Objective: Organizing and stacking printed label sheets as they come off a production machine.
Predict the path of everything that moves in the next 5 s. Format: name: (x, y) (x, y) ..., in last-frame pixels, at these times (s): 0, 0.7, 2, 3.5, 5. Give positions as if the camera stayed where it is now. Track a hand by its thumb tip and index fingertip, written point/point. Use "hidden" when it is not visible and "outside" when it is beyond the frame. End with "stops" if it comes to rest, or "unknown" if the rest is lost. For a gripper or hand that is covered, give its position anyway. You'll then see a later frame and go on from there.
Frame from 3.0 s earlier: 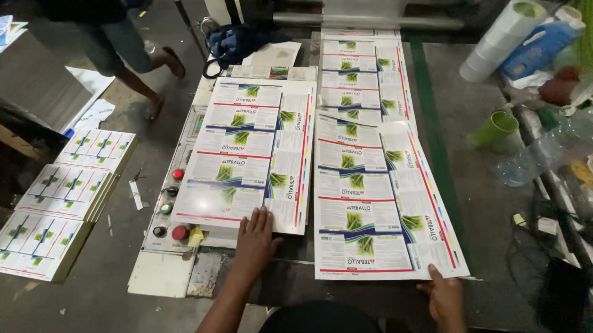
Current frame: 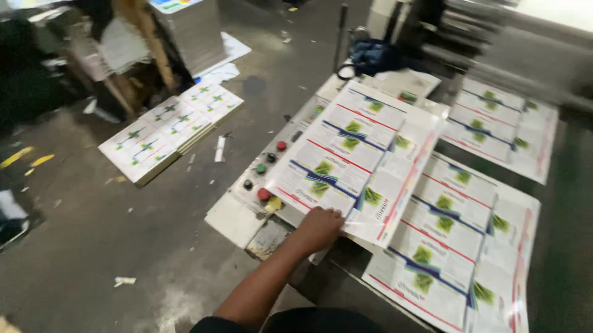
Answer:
printed label sheet: (454, 242) (516, 176) (524, 83) (524, 83) hidden
printed label sheet: (359, 159) (376, 149) (468, 245) (527, 105) (527, 105)
printed label sheet: hidden hidden (383, 138) (419, 204) (543, 171)
printed label sheet: hidden hidden hidden (341, 139) (363, 165)
left hand: (341, 234)/(336, 228) (343, 229)/(342, 224) (343, 238)/(343, 220) (376, 267)/(380, 252) (357, 233)/(358, 227)
right hand: (486, 323)/(484, 313) (490, 263)/(488, 261) outside (448, 307)/(449, 299) (453, 317)/(451, 308)

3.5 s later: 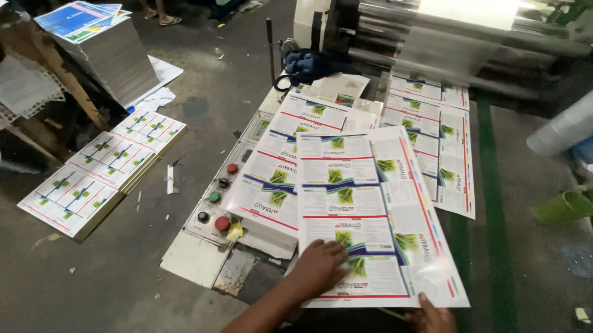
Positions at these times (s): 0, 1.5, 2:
printed label sheet: (372, 217) (468, 176) (468, 176)
printed label sheet: (292, 157) (317, 180) (345, 216)
left hand: (348, 278)/(349, 262) (324, 250)/(324, 243) (371, 308)/(370, 296)
right hand: (421, 296)/(420, 288) (427, 305)/(423, 297) (392, 296)/(385, 292)

